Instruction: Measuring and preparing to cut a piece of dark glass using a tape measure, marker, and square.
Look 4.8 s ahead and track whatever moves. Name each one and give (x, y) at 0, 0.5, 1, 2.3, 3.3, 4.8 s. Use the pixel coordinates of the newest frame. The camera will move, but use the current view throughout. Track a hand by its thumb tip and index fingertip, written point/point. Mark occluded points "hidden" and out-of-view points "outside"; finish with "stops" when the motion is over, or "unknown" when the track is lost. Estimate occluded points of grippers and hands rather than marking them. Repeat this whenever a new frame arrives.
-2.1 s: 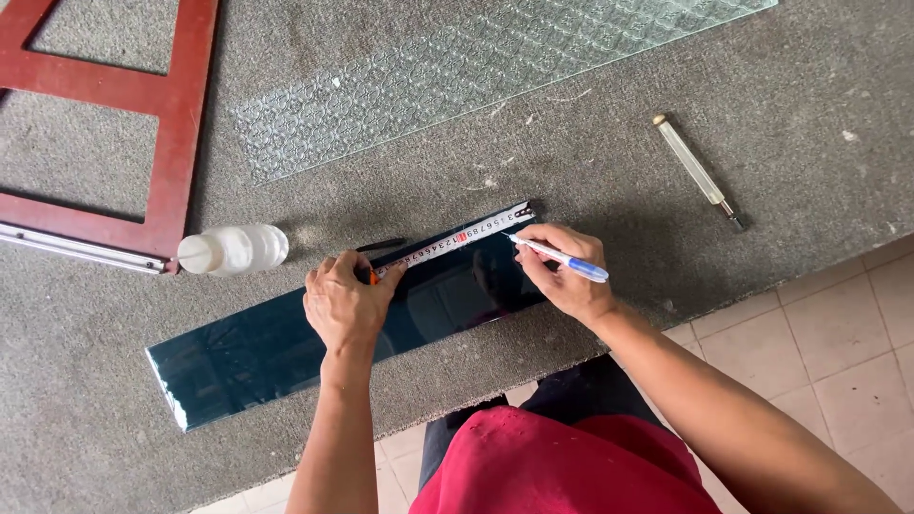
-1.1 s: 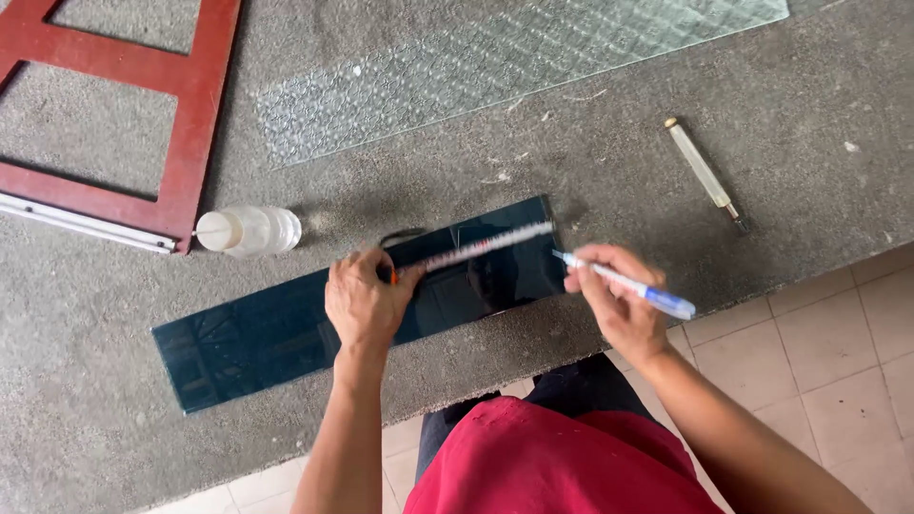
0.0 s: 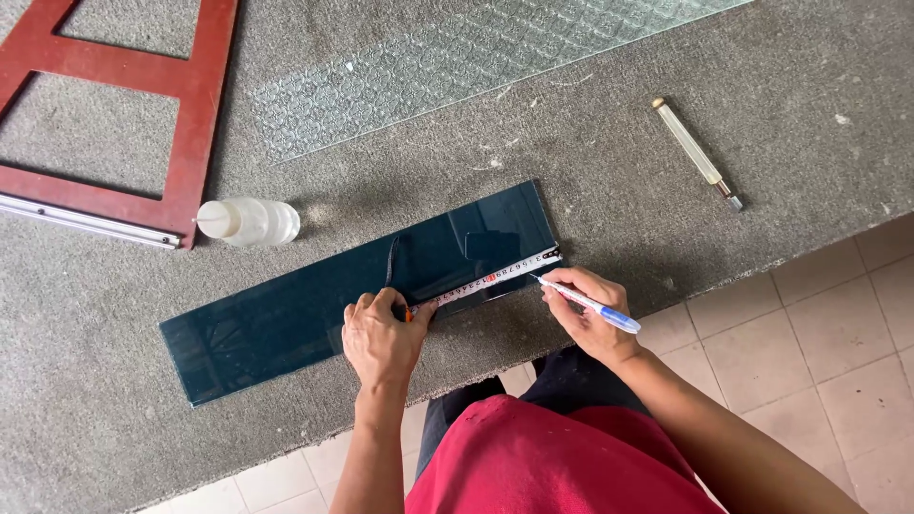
orange tape measure: (400, 310) (398, 309) (585, 260) (823, 43) stops
white and blue marker: (587, 303) (607, 310) (626, 286) (729, 30) stops
pen-shaped glass cutter: (695, 153) (695, 153) (695, 153) (682, 95) (570, 299) (561, 247)
large red triangular square: (114, 66) (114, 66) (114, 66) (114, 66) (218, 60) (361, 148)
left hand: (433, 310)/(404, 314) (433, 309)/(405, 316) (517, 235)/(514, 267) outside (246, 248)/(224, 171) (417, 303)/(400, 253)
right hand: (549, 289)/(544, 283) (562, 297)/(554, 290) (577, 286)/(598, 222) (684, 113)/(697, 79) (547, 303)/(551, 310) (528, 265)/(525, 260)

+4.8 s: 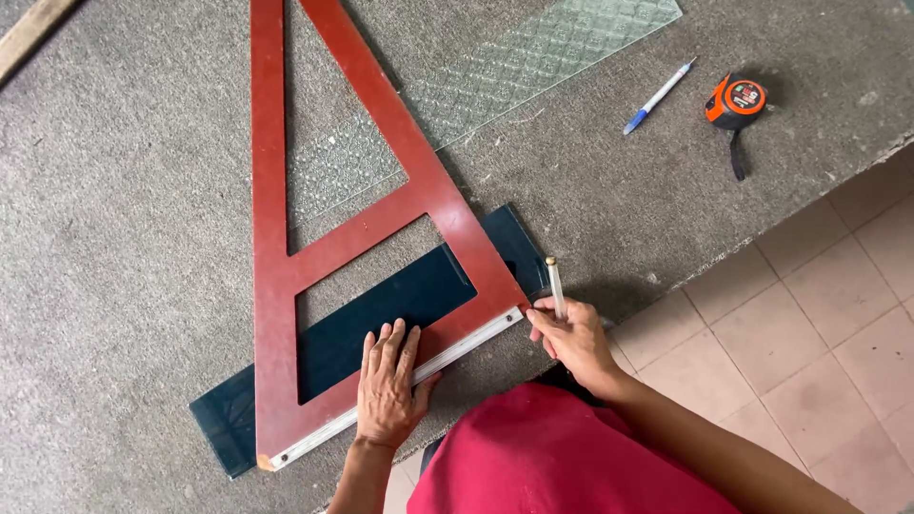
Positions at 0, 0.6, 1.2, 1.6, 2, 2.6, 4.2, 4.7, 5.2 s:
long dark glass strip: (374, 331) (374, 331) (374, 331) (374, 331) (374, 331) (374, 331) (374, 331) (373, 344) (391, 372)
pen-shaped glass cutter: (557, 297) (554, 296) (589, 288) (547, 262) (517, 267) (488, 273) (602, 142) stops
large red triangular square: (354, 237) (353, 241) (350, 251) (330, 267) (325, 271) (319, 267) (113, 230) (25, 268) (25, 268)
left hand: (436, 374)/(414, 329) (438, 374)/(414, 330) (460, 384)/(425, 313) (462, 381)/(435, 316) (457, 383)/(431, 318) (459, 385)/(434, 318) (175, 389)/(165, 342) unknown
right hand: (532, 319)/(529, 314) (531, 319)/(530, 312) (569, 283)/(552, 292) (523, 265)/(521, 249) (500, 259)/(494, 247) (470, 265)/(477, 265) (527, 236)/(534, 219) (529, 221)/(547, 237) (623, 324)/(603, 363)

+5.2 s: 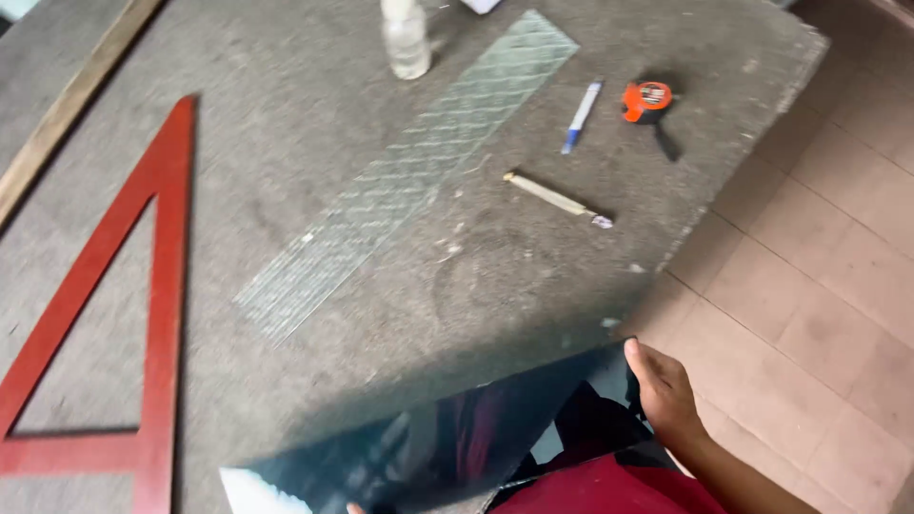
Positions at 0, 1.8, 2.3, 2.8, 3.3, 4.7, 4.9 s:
long dark glass strip: (436, 450) (472, 244) (466, 258) (463, 268) (458, 293) (487, 350) (486, 344)
clear plastic squeeze bottle: (406, 36) (406, 36) (406, 36) (428, 46) (615, 265) (617, 374) (603, 385)
right hand: (632, 342)/(627, 383) (609, 316)/(633, 330) (475, 2)/outside (428, 75)/(425, 42) (638, 273)/(589, 256) (625, 404)/(606, 357) (614, 425)/(590, 370)

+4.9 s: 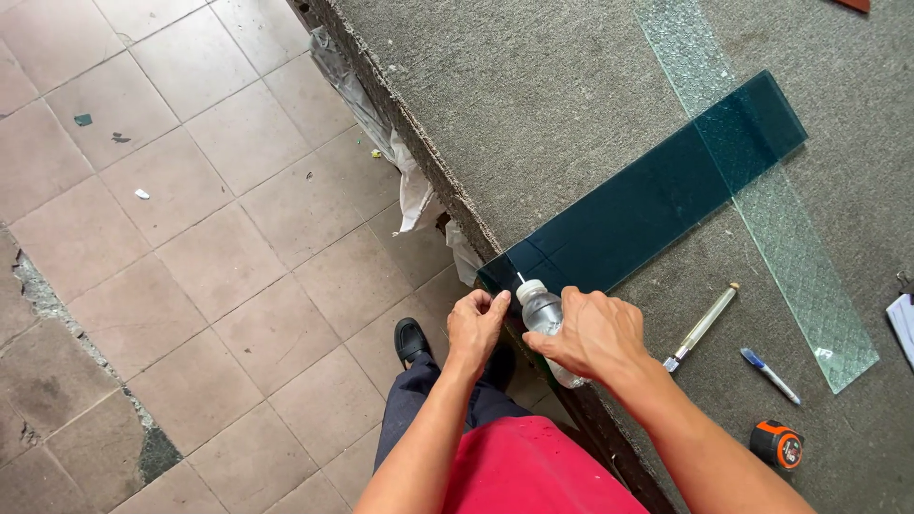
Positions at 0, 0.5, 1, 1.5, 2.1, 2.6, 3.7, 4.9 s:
long dark glass strip: (646, 208) (660, 210) (672, 179) (692, 215) (718, 219) (743, 224) (697, 163) (609, 110)
orange tape measure: (777, 444) (777, 444) (777, 444) (777, 444) (777, 444) (777, 444) (777, 444) outside
white and blue marker: (771, 376) (771, 376) (771, 376) (771, 376) (771, 376) (771, 376) (771, 376) outside
clear plastic squeeze bottle: (553, 330) (591, 332) (780, 356) (750, 387) stops
small dark glass piece: hidden hidden hidden hidden (611, 322) (835, 260) (904, 173) (904, 173)
left hand: (504, 295)/(499, 312) (519, 299)/(510, 312) (523, 278)/(512, 297) (551, 295)/(536, 312) (617, 285)/(588, 315) (632, 201)/(611, 198) (663, 130)/(665, 119) (560, 100)/(546, 116)
right hand: (524, 330)/(574, 320) (578, 346)/(607, 322) (769, 350)/(830, 363) (626, 385)/(644, 361) (600, 341)/(597, 344) (803, 286)/(787, 283) outside (794, 502)/(804, 508)

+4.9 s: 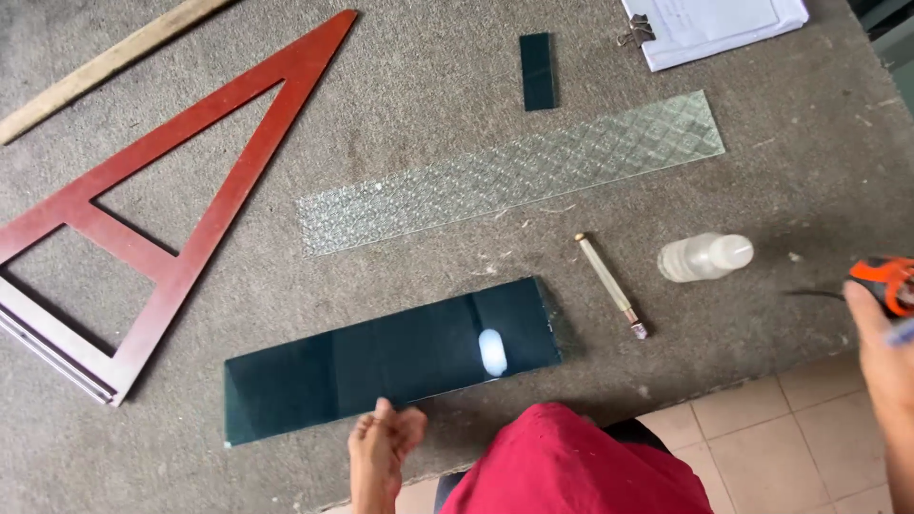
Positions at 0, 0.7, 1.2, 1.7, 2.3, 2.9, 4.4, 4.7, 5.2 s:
orange tape measure: (885, 284) (494, 396) (419, 378) (394, 341) (400, 347) (404, 345) (425, 394) stops
white and blue marker: (900, 333) (556, 388) (571, 356) (608, 358) (557, 357) (556, 356) (582, 432) stops
left hand: (375, 402)/(383, 418) (502, 418)/(496, 382) (435, 382)/(414, 377) (412, 350)/(395, 343) (426, 350)/(400, 344) (431, 349)/(402, 343) (448, 398)/(422, 390) stops
right hand: (855, 293)/(868, 286) (520, 408)/(530, 391) (527, 369)/(549, 358) (588, 336)/(578, 317) (528, 347)/(528, 342) (528, 346)/(525, 342) (550, 408)/(549, 400) stops

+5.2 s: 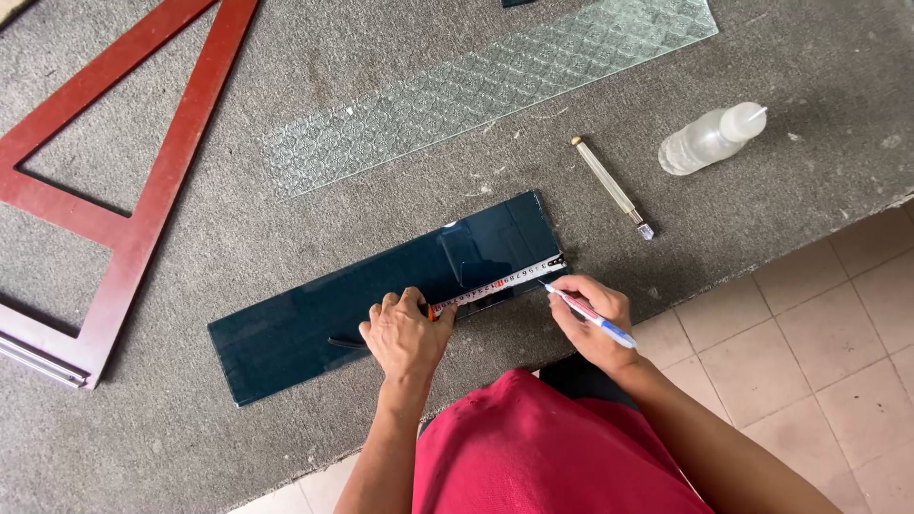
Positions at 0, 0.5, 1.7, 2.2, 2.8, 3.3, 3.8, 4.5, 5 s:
orange tape measure: (426, 310) (560, 295) (781, 120) stops
white and blue marker: (588, 314) (628, 326) (736, 65) stops
pen-shaped glass cutter: (613, 187) (613, 187) (613, 187) (587, 171) (479, 218) (497, 284) (502, 276) (504, 271) (519, 275)
large red triangular square: (69, 211) (69, 211) (69, 211) (72, 208) (117, 224) (255, 207) (309, 194) (325, 181) (281, 205)
left hand: (452, 308)/(422, 307) (516, 260)/(569, 279) (338, 312)/(323, 266) (113, 342)/(104, 304) (202, 345)/(214, 325) (400, 345)/(360, 285) (378, 352)/(355, 302) (374, 348)/(352, 307) (396, 349)/(346, 289)
right hand: (555, 296)/(552, 293) (562, 353)/(582, 267) outside (593, 205)/(600, 197) (475, 240)/(474, 243) (485, 305)/(480, 306) (479, 293)/(480, 300) (478, 288)/(480, 294) (509, 262)/(499, 274)

